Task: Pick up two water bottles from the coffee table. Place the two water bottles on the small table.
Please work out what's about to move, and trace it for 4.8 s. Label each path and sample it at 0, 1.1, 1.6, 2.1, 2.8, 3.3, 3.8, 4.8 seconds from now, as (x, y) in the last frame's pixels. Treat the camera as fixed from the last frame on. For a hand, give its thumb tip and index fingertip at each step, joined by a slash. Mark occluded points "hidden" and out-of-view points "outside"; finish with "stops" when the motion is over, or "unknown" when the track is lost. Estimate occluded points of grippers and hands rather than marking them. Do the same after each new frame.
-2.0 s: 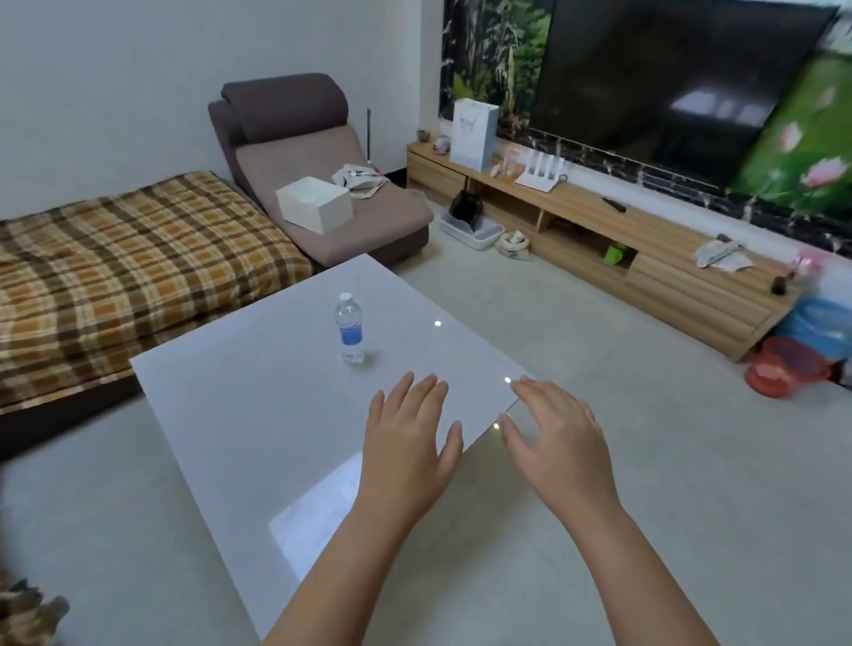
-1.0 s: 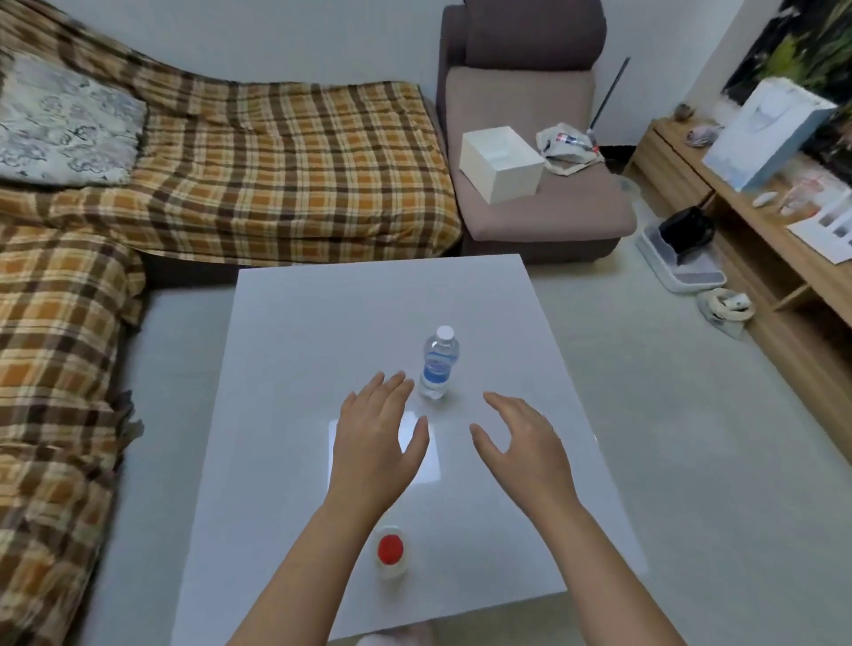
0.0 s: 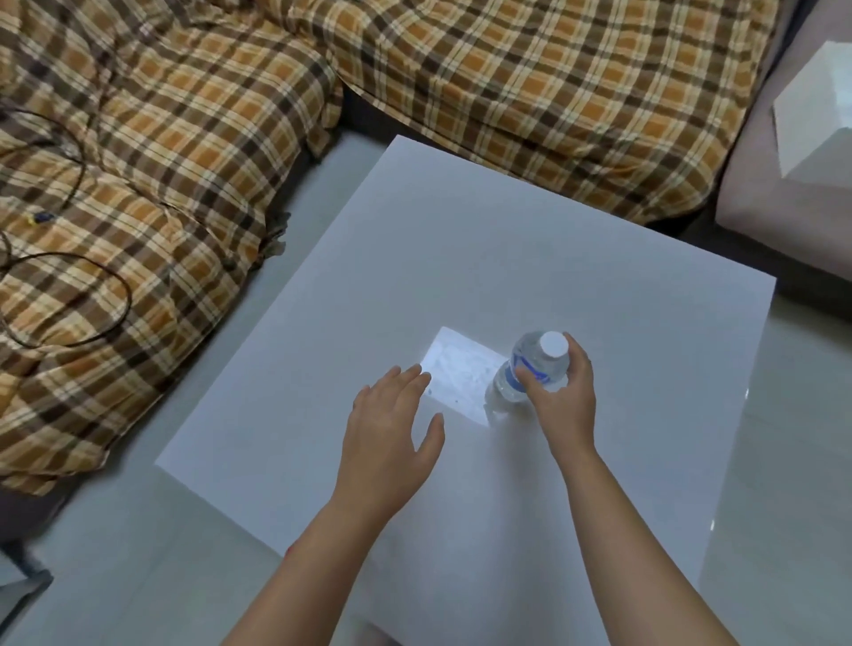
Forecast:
white-capped water bottle with blue label: (531, 368) (400, 507) (406, 513) (398, 512) (150, 619) outside outside outside
red-capped water bottle: (329, 541) (329, 541) (329, 539) (322, 543) outside outside outside outside
left hand: (436, 416)/(427, 381) (308, 590)/(269, 545) (340, 554)/(302, 519) (334, 554)/(294, 528) outside outside outside outside
right hand: (515, 368)/(559, 334) (368, 548)/(397, 479) (378, 558)/(401, 488) (365, 559)/(392, 484) outside/(70, 616) outside outside outside

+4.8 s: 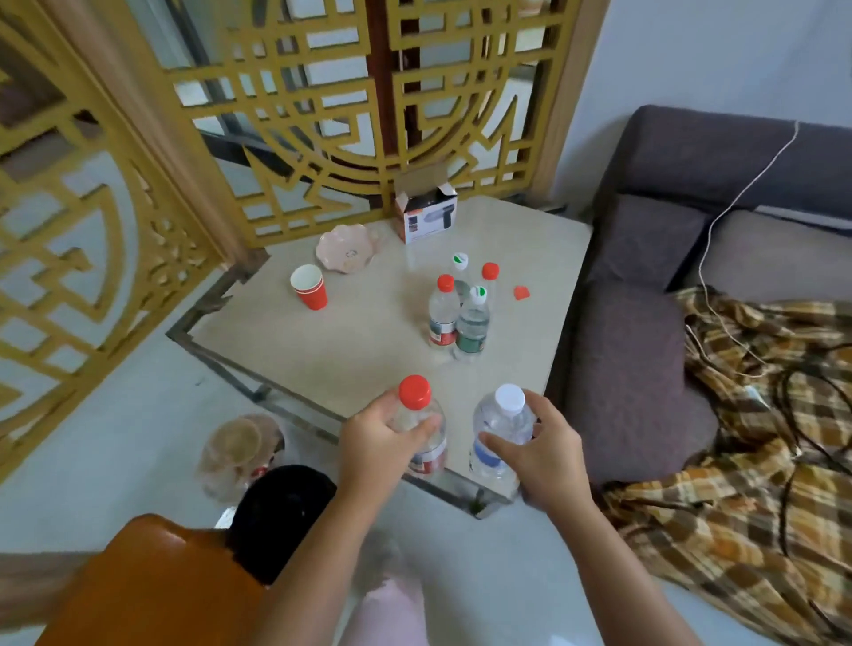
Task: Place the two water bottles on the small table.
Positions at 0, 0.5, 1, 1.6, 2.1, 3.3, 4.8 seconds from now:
white-capped water bottle with blue label: (499, 432) (469, 334) (468, 331) (464, 340) stops
red-capped water bottle: (421, 426) (414, 332) (424, 325) (428, 328) (430, 328) stops
left hand: (438, 418)/(426, 402) (430, 330)/(419, 313) (437, 323)/(423, 306) (440, 326)/(427, 308) (442, 328)/(433, 306) (439, 326)/(432, 305) (447, 288)/(440, 262)
right hand: (480, 437)/(510, 391) (450, 338)/(469, 312) (452, 334)/(471, 315) (444, 337)/(477, 323) (442, 331)/(470, 311) (441, 333)/(469, 312) (467, 298)/(479, 291)

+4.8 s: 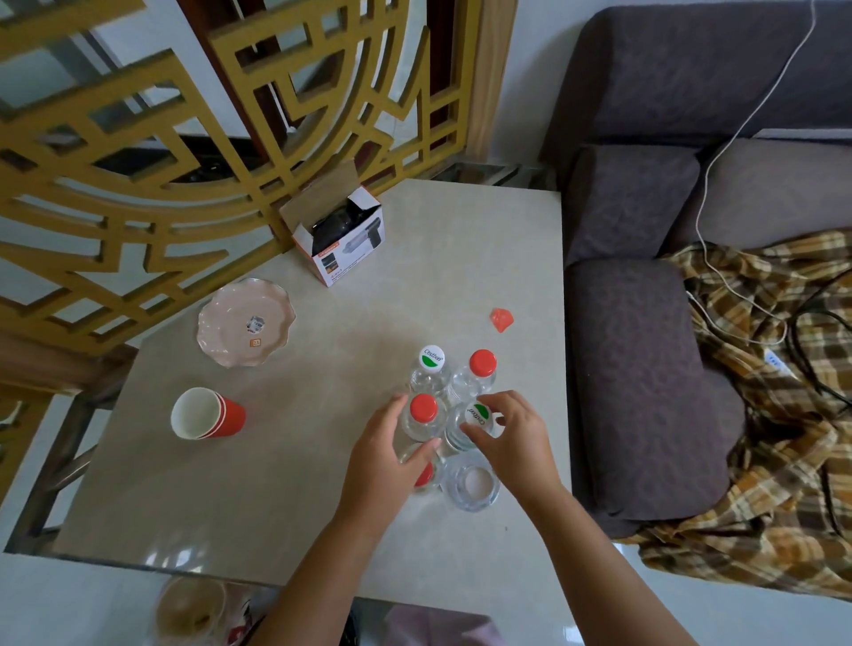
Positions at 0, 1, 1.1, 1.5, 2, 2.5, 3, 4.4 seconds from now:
left hand: (436, 438)/(408, 386) (441, 417)/(407, 372) (436, 407)/(405, 366) (433, 379)/(412, 344) (425, 375)/(413, 343) (415, 390)/(399, 358) (415, 404)/(399, 370) (421, 401)/(403, 370)
right hand: (464, 424)/(477, 400) (469, 402)/(473, 365) (453, 383)/(454, 346) (424, 365)/(416, 336) (408, 351)/(434, 339) (410, 353)/(424, 330) (418, 358)/(448, 348) (419, 363)/(429, 337)

